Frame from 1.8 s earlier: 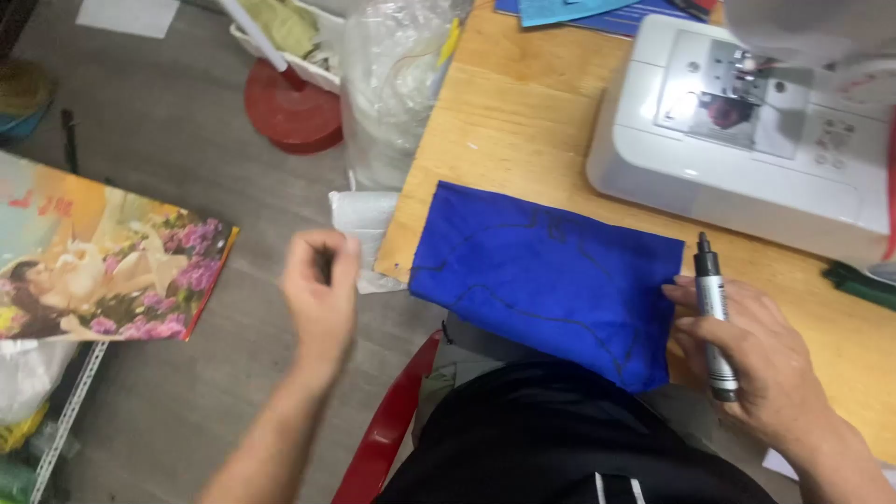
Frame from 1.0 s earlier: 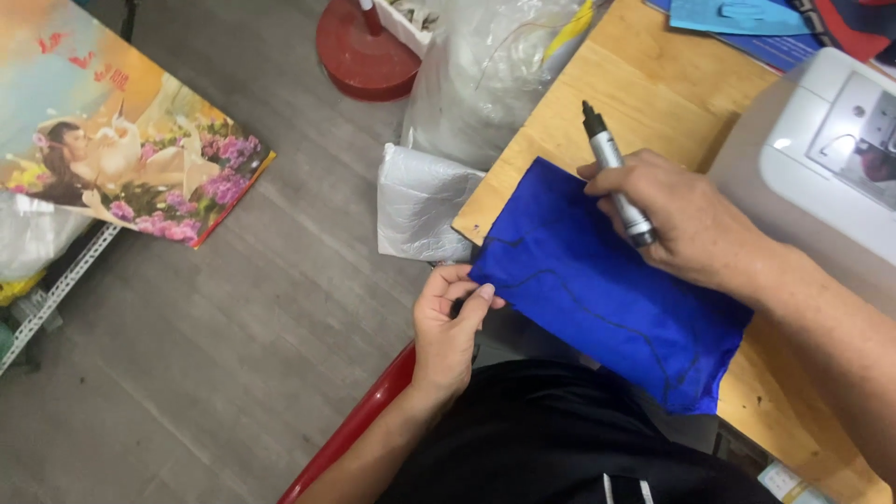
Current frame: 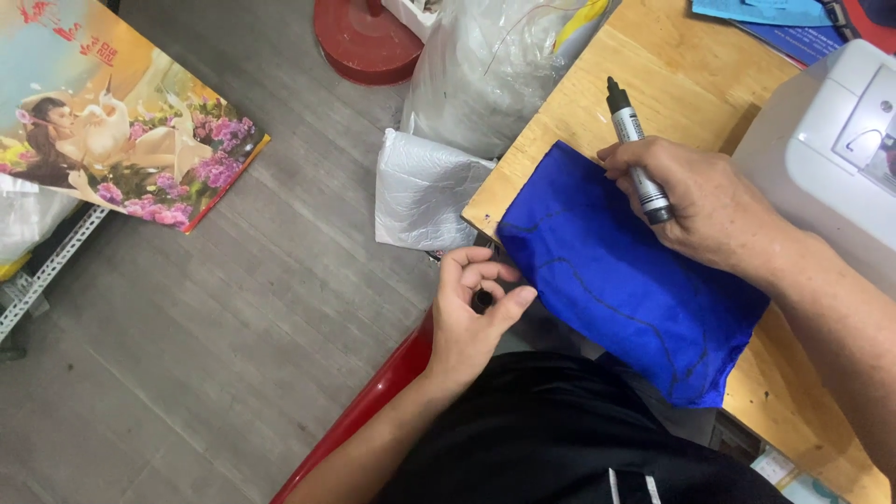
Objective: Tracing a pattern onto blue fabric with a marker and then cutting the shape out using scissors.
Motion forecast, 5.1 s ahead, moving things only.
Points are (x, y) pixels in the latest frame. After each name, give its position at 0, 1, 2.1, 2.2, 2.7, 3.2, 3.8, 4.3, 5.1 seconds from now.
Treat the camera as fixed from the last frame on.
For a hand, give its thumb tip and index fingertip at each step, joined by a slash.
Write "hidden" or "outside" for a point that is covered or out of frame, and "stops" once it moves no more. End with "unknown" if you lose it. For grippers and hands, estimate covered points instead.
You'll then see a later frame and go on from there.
blue fabric with traced outline: (630, 277) (658, 252) (649, 250) (635, 251) (630, 259) (650, 253) (624, 238) (624, 233) (601, 222)
black and silver marker: (637, 151) (781, 326) (766, 324) (760, 324) (761, 323) (770, 322) (763, 325) (646, 96) (646, 99)
black marker cap: (483, 300) hidden hidden hidden (566, 135) (518, 143) (455, 153) (455, 177) (456, 211)
left hand: (529, 292)/(490, 258) (634, 194)/(668, 163) (605, 146)/(589, 138) (591, 144)/(589, 121) (561, 166)/(596, 157) (629, 143)/(656, 139) (493, 142)/(488, 147) (512, 186)/(495, 182) (497, 187)/(480, 183)
right hand: (625, 189)/(612, 162) (750, 349)/(749, 330) (728, 355)/(739, 327) (738, 344)/(734, 327) (743, 339)/(734, 328) (736, 337)/(746, 323) (723, 346)/(731, 329) (621, 140)/(619, 115) (614, 143)/(623, 111)

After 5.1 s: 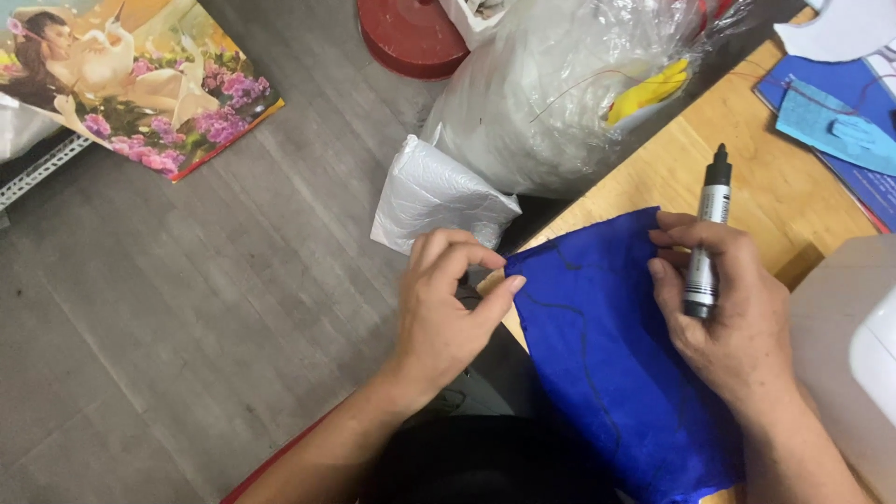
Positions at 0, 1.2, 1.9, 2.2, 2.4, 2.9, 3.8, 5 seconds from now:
blue fabric with traced outline: (624, 357) (612, 327) (609, 323) (636, 322) (654, 353) (648, 359) (658, 364) (709, 324)
black and silver marker: (708, 234) (709, 228) (707, 227) (762, 218) (776, 206) (726, 181) (795, 499) outside
black marker cap: (466, 294) (465, 270) (465, 264) hidden hidden hidden hidden hidden
left hand: (517, 278)/(499, 271) (507, 264)/(500, 266) (504, 268)/(492, 252) (559, 262)/(566, 270) (619, 302)/(635, 270) (632, 339)/(640, 288) (671, 327)/(716, 298) (697, 346)/(699, 337)
right hand: (657, 266)/(678, 240) (653, 265)/(686, 237) (650, 264)/(685, 236) (696, 252)/(736, 225) (708, 231)/(747, 208) (663, 245)/(693, 179) (746, 494)/(757, 490) outside

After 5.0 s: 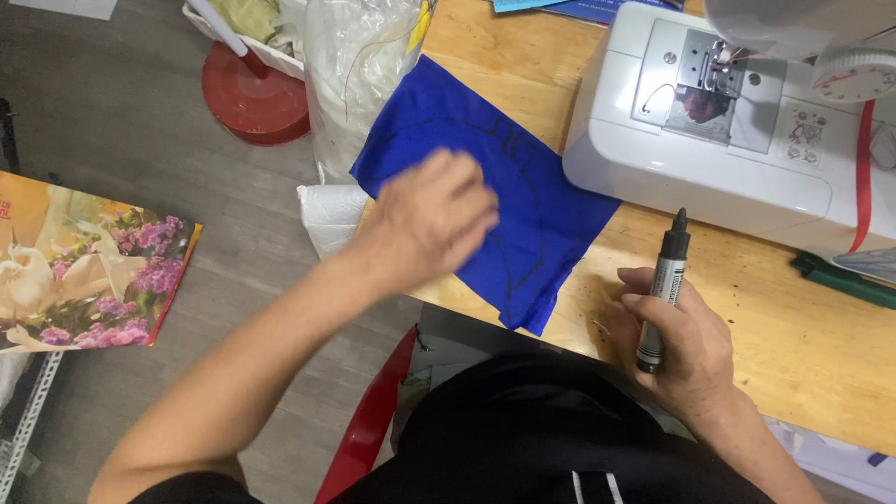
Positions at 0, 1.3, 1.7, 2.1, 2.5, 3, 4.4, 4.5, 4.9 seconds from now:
blue fabric with traced outline: (483, 189) (487, 193) (487, 193) (486, 194) (486, 205) (482, 207) stops
black and silver marker: (664, 291) (687, 312) (682, 313) (679, 313) (681, 312) (681, 313) (673, 324) (673, 325) (667, 330)
left hand: (492, 210)/(482, 203) (505, 308)/(510, 315) (520, 317)/(516, 317) (516, 325)/(512, 321) (498, 306)/(505, 326) (483, 323)/(498, 307) (505, 328)/(510, 320) stops
right hand: (616, 308)/(636, 301) (675, 317)/(661, 288) (669, 315)/(656, 289) (666, 317)/(653, 288) (667, 315)/(654, 288) (666, 317)/(656, 287) (649, 325)/(644, 304) (647, 325)/(643, 304) (642, 328)/(637, 309)

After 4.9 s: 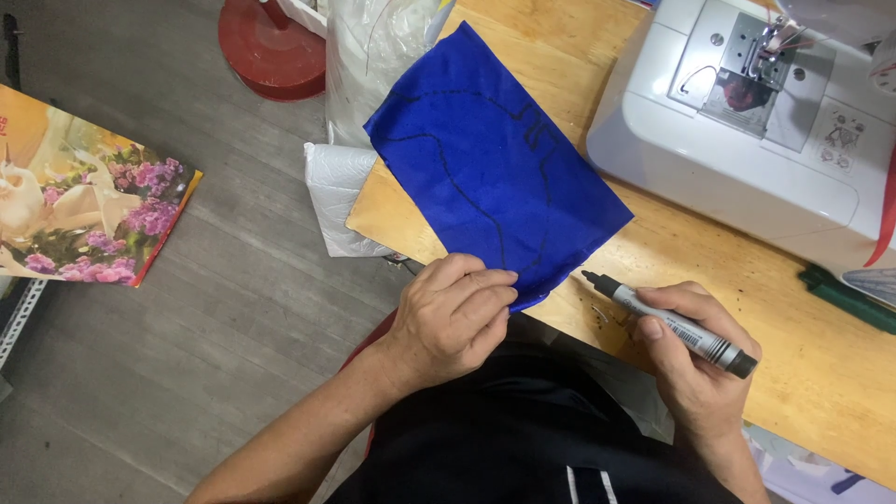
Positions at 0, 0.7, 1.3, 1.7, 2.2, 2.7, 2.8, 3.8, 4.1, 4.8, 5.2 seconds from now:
black and silver marker: (669, 323) (664, 324) (638, 328) stops
left hand: (504, 298)/(510, 294) (501, 306)/(508, 300) (509, 333)/(504, 299) (505, 315)/(500, 303) (497, 296)/(498, 299) (496, 296)/(489, 302) (497, 296)/(489, 301) (508, 302)/(498, 272) (514, 317)/(499, 272) (500, 303)/(492, 305) (493, 314)/(477, 313)
right hand: (644, 319)/(641, 299) (638, 320)/(635, 301) (608, 326)/(606, 307) stops

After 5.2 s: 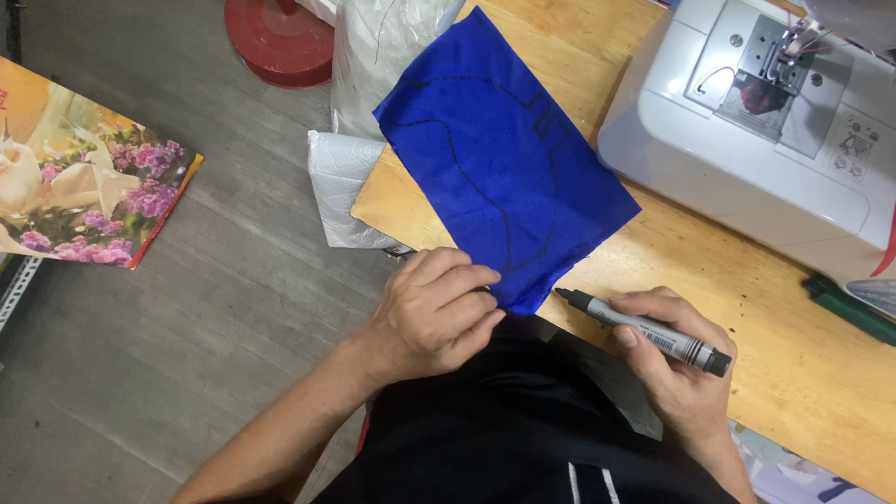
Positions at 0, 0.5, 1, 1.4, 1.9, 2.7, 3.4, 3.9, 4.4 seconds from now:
black and silver marker: (643, 329) (643, 333) (669, 357) (678, 372) (679, 374) (682, 375) (684, 373) (689, 372) (696, 374)
left hand: (501, 307)/(485, 306) (457, 316)/(466, 307) (485, 338)/(465, 335) (489, 306)/(501, 303) (499, 297)/(505, 286) (487, 329)/(498, 305) (494, 332)/(509, 288) (449, 334)/(489, 305) (528, 399)/(523, 352)
right hand: (618, 329)/(618, 307) (621, 329)/(618, 309) (645, 354)/(640, 331) (656, 369)/(654, 343) (656, 370)/(652, 346) (658, 373)/(652, 349) (661, 372)/(655, 346) (665, 371)/(661, 346) (673, 372)/(667, 347)

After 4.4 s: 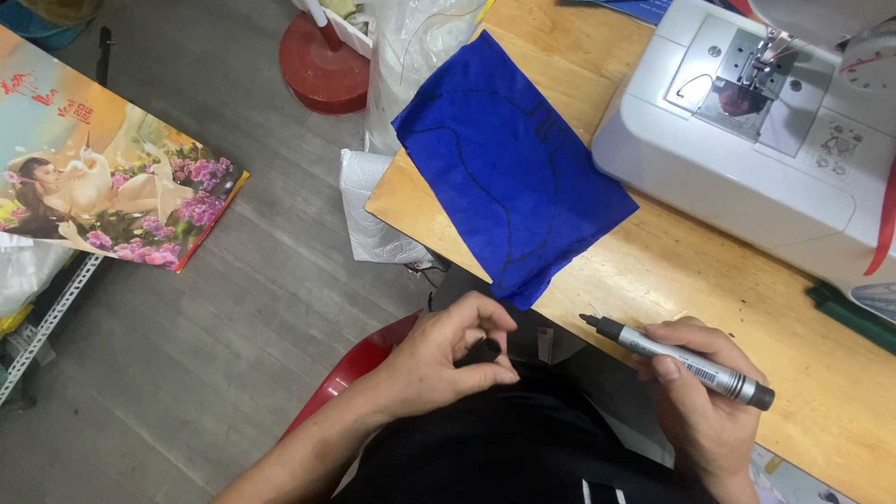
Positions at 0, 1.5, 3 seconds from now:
black marker cap: (483, 351) (530, 337) hidden
left hand: (513, 378)/(510, 332) (541, 362)/(551, 329) (583, 318)/(597, 298)

